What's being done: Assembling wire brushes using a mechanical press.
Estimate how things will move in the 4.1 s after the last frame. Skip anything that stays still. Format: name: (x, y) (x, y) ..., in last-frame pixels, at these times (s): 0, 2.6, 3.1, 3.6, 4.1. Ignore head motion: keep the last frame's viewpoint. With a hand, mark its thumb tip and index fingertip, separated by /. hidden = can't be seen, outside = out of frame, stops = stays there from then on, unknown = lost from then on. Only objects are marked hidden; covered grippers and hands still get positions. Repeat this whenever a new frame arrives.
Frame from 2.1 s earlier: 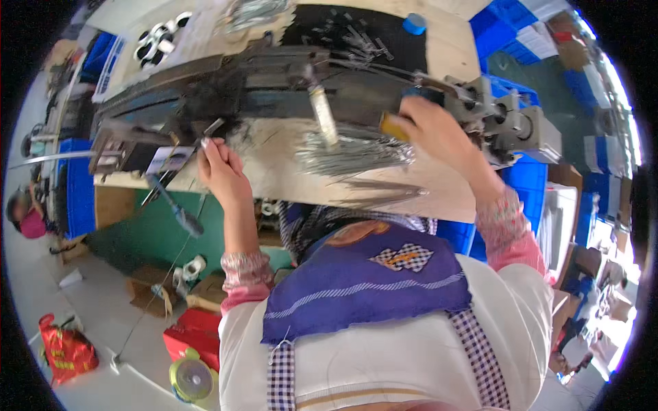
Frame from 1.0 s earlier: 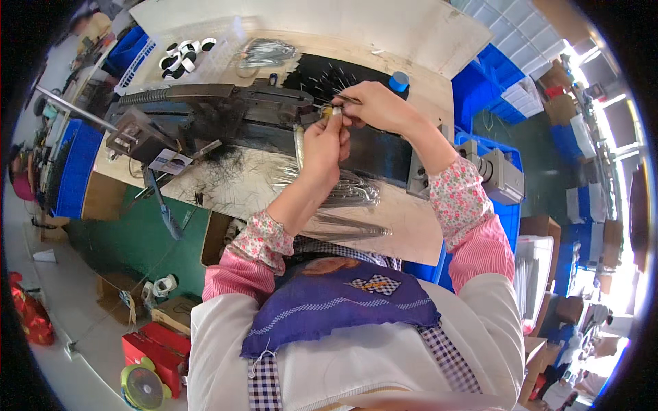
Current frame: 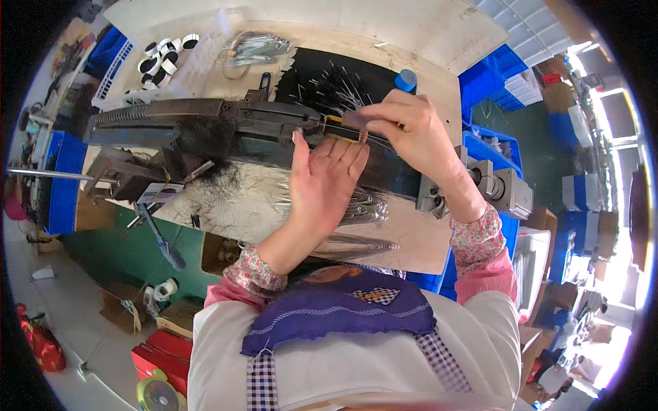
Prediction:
small yellow tray: (344, 128) (350, 165) stops
flat metal comb: (357, 120) (398, 168) (368, 148) (454, 115) (443, 105)
clamp lever with pale handle: (310, 175) (310, 175) (250, 141) hidden hidden
wire brush stem: (358, 136) (358, 136) (386, 106) (425, 67) (420, 61)
left hand: (294, 130)/(349, 125) (229, 210)/(206, 189) (217, 143)/(223, 167) (398, 60)/(390, 26) (410, 73)/(410, 48)
right hand: (375, 125)/(367, 117) (401, 181)/(401, 169) (388, 152)/(380, 144) (423, 114)/(403, 103) (416, 105)/(399, 92)

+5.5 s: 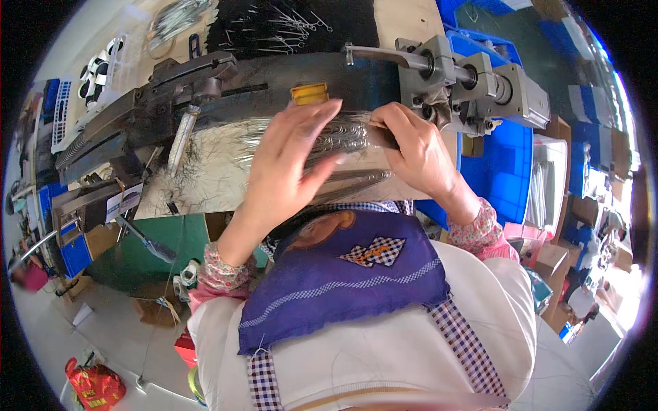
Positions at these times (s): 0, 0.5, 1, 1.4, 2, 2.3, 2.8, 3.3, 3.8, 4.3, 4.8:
small yellow tray: (309, 94) (309, 94) (309, 94) (309, 94) (309, 94) (320, 81) (385, 98) (369, 10) (292, 50) (274, 56) (267, 59)
flat metal comb: (381, 137) (363, 51) (297, 35) (270, 49) (287, 93) (323, 71) (413, 84) outside (299, 13) (290, 20) (266, 52)
clamp lever with pale handle: (182, 138) (182, 138) (182, 138) (189, 137) (256, 121) stops
wire brush stem: hidden (341, 61) (267, 49) (274, 51) (287, 53) (294, 55) stops
left hand: (333, 140)/(336, 109) (344, 69)/(333, 66) (251, 63)/(254, 58) (196, 115)/(220, 130) (230, 131)/(240, 144) (152, 155)/(173, 152) (332, 60)/(344, 80) (288, 49)/(304, 65) (280, 55)/(302, 68) (217, 68)/(290, 42) (224, 78)/(282, 54)
right hand: (388, 134)/(380, 120) (382, 52)/(373, 40) (286, 51)/(279, 38) (258, 60)/(256, 48) (304, 78)/(277, 72) (335, 74)/(328, 63) (394, 89)/(406, 84) (388, 2)/outside (296, 38)/(285, 35) (328, 29)/(293, 5) (289, 46)/(280, 41)

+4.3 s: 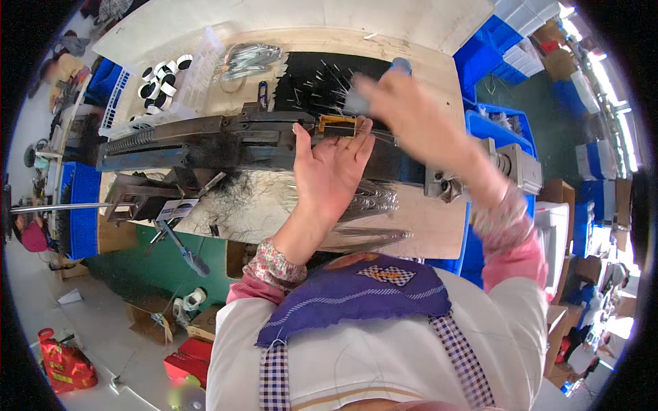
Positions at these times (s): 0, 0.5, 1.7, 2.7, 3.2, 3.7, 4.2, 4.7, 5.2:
small yellow tray: (338, 125) (336, 127) (337, 125) (336, 129) (377, 172) stops
flat metal comb: (357, 100) (334, 121) (342, 121) hidden hidden (378, 261) (371, 193) (413, 195) (500, 186)
cutter lever with blue-gray handle: (195, 263) (195, 263) (195, 263) (195, 263) (195, 263) (195, 263) (195, 263) (158, 267) (196, 257)
small bundle of looped wires: (368, 238) (368, 238) (368, 238) (368, 238) (378, 237) (360, 246) (344, 197) hidden hidden
left hand: (294, 123)/(351, 116) (301, 133)/(345, 126) (290, 133)/(338, 122) (302, 123)/(334, 122) (382, 215)/(387, 188) (342, 249)/(357, 236) (306, 193)/(312, 181) (163, 263)/(138, 256) (280, 220)/(225, 181)
right hand: (382, 113)/(361, 88) (352, 121)/(345, 115) (363, 123)/(353, 116) (361, 141)/(359, 128) (395, 252)/(395, 226) (385, 261)/(379, 246) (365, 196)/(369, 187) (399, 196)/(404, 186) (479, 179)/(476, 171)

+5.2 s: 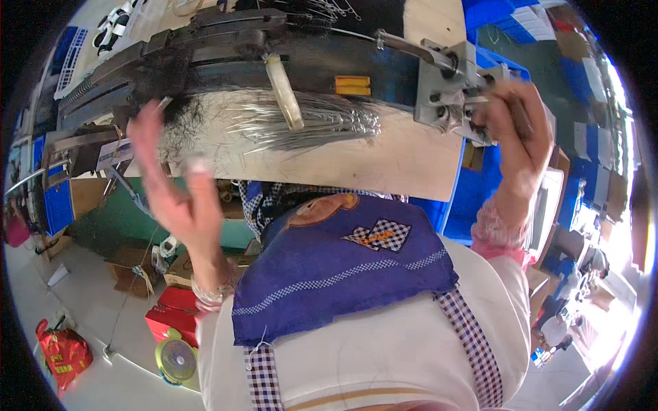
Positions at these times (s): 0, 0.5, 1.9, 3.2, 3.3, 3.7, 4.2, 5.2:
small yellow tray: (353, 85) (353, 85) (353, 85) (386, 141) (385, 145) (322, 4) (305, 27) (297, 28)
flat metal comb: (519, 116) (341, 33) (278, 20) (393, 124) (385, 123) (356, 60) outside (299, 16)
clamp lever with pale handle: (285, 94) (285, 94) (166, 96) (242, 85) (247, 85) stops
wire brush stem: (324, 27) (308, 19) hidden hidden hidden hidden hidden hidden
wire brush stem: (476, 100) (292, 58) hidden (321, 32) stops
left hand: (210, 152)/(143, 116) (294, 99)/(308, 111) (235, 99)/(264, 94) (283, 56)/(297, 77) (374, 47)/(376, 70) (301, 29)/(316, 41) (270, 20)/(332, 21) (230, 30)/(299, 16)
right hand: (491, 101)/(487, 90) (364, 33)/(354, 29) (269, 31)/(264, 16) (383, 129)/(393, 119) (380, 140)/(385, 126) (336, 0)/outside (307, 13)/(298, 15) (326, 16)/(314, 10)

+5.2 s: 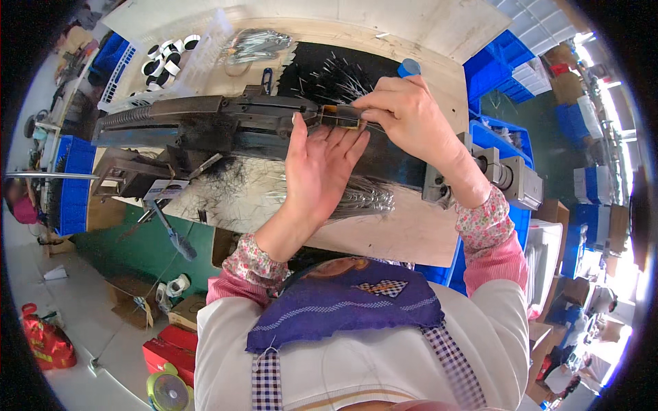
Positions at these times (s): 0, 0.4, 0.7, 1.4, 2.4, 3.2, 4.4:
small yellow tray: (341, 117) (337, 118) (329, 114) (335, 160) (335, 160) hidden (329, 170)
flat metal comb: (349, 112) (346, 108) (357, 151) (370, 212) (389, 130) hidden hidden
wire brush stem: hidden hidden hidden hidden (335, 162) (380, 139) (353, 127)
left hand: (296, 112)/(349, 112) (283, 116)/(329, 130) (292, 105)/(336, 114) (227, 216)/(199, 190) (329, 186)/(338, 197) (374, 145)/(369, 154) (196, 176)/(226, 181)
right hand: (369, 116)/(360, 109) (362, 121)/(367, 110) (362, 133)/(358, 120) (382, 210)/(377, 200) (401, 137)/(392, 124) (397, 108)/(399, 105) (340, 173)/(331, 167)

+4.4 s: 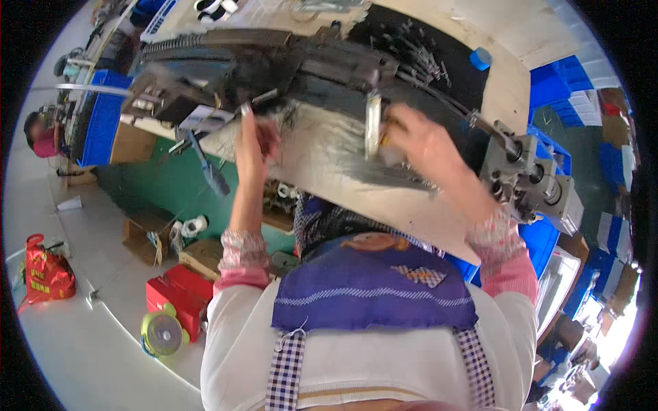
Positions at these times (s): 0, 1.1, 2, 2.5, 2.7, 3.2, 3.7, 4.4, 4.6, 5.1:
small yellow tray: (386, 134) (451, 61) (413, 75) (415, 86) (413, 84) (412, 81) (409, 86) (409, 124) stops
flat metal comb: hidden (490, 64) (447, 73) (426, 79) (420, 75) (436, 62) (439, 126) (435, 187) (452, 184) (513, 205)
cutter lever with blue-gray handle: (215, 179) (215, 179) (215, 179) (215, 179) (215, 179) (215, 179) (215, 179) (186, 180) (166, 197) (219, 201)
left hand: (243, 113)/(275, 124) (457, 104)/(457, 118) (389, 61)/(442, 81) (367, 71)/(420, 80) (367, 66)/(421, 76) (360, 61)/(418, 78) (391, 60)/(424, 80) (195, 176)/(162, 162) (176, 189)/(146, 186) (457, 223)/(465, 175)
right hand: (400, 139)/(393, 130) (477, 64)/(473, 50) (448, 65)/(439, 48) (447, 91)/(442, 81) (443, 85)/(439, 78) (452, 81)/(455, 71) (438, 112)/(442, 97) (432, 192)/(432, 181) (439, 188)/(441, 177) (509, 183)/(508, 163)

